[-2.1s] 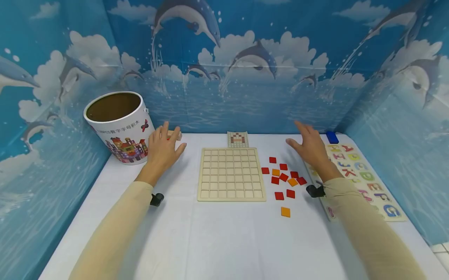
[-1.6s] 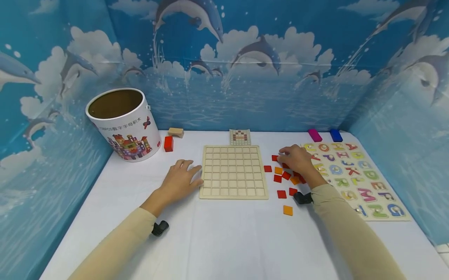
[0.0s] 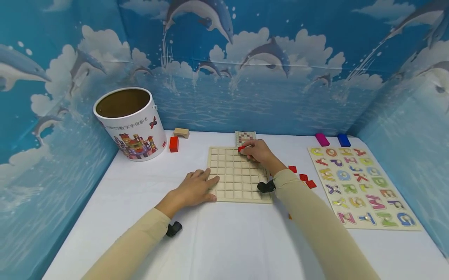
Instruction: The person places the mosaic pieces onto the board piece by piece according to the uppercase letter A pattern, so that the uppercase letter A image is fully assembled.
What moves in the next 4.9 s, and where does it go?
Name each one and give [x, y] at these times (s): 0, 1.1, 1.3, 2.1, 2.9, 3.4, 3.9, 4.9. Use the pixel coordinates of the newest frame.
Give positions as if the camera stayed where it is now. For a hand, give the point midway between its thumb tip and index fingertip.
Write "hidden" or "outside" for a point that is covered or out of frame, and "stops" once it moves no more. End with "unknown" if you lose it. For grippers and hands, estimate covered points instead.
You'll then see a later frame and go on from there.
red square mosaic tile: [274, 172] [274, 172] [274, 172] [274, 172] [273, 170] [277, 157] [249, 152] [229, 158]
right hand: [248, 148] [299, 146] [311, 152] [281, 166] [280, 171] [279, 156] [256, 152] [236, 157]

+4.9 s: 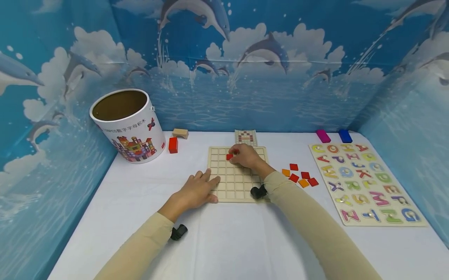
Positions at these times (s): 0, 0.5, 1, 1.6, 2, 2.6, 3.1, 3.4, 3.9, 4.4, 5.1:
red square mosaic tile: [294, 167] [294, 167] [294, 167] [293, 165] [293, 166] [271, 152] [248, 155] stops
right hand: [236, 157] [263, 147] [304, 159] [298, 165] [298, 163] [276, 151] [253, 155] [251, 156] [284, 154] [318, 177] [318, 181]

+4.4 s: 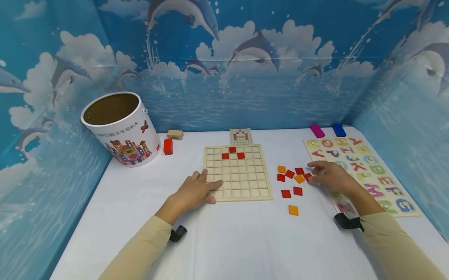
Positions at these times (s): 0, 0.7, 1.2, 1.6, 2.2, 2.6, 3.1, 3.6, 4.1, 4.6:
red square mosaic tile: [308, 177] [308, 175] [308, 164] [273, 155] [251, 160] stops
red square mosaic tile: [300, 171] [300, 171] [300, 171] [300, 171] [300, 171] [300, 171] [300, 171] [300, 171] [299, 170] [304, 161]
right hand: [313, 172] [313, 177] [314, 164] [279, 154] [257, 161] [256, 161] [285, 154] [309, 167] [306, 170] [306, 160]

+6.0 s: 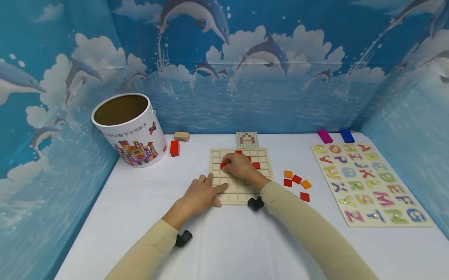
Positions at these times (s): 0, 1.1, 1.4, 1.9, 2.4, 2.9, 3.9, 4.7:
red square mosaic tile: [297, 179] [297, 179] [297, 179] [298, 179] [302, 176] [292, 159] [224, 172] [224, 173]
right hand: [229, 166] [303, 167] [301, 176] [302, 180] [306, 176] [298, 159] [231, 173] [299, 172]

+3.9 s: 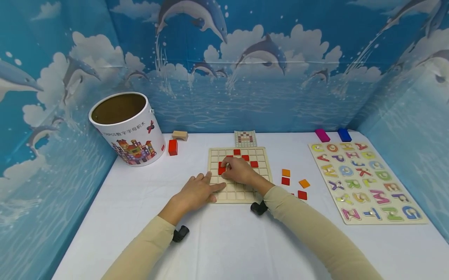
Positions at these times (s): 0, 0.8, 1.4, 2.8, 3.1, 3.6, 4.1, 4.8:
red square mosaic tile: [286, 181] [286, 181] [286, 181] [288, 180] [286, 176] [264, 168] [255, 170] [256, 171]
right hand: [229, 172] [296, 170] [298, 182] [290, 181] [289, 177] [271, 168] [263, 171] [310, 184]

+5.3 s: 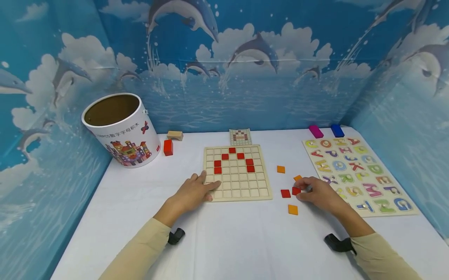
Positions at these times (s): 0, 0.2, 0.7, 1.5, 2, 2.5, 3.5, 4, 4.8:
red square mosaic tile: [297, 191] [296, 191] [299, 187] [238, 170] [217, 177] stops
red square mosaic tile: [286, 194] [286, 194] [286, 194] [286, 194] [286, 194] [286, 194] [286, 193] [287, 185] [256, 174]
right hand: [301, 192] [301, 193] [300, 188] [246, 170] [226, 178] [244, 176] [290, 194] [287, 187] [263, 174]

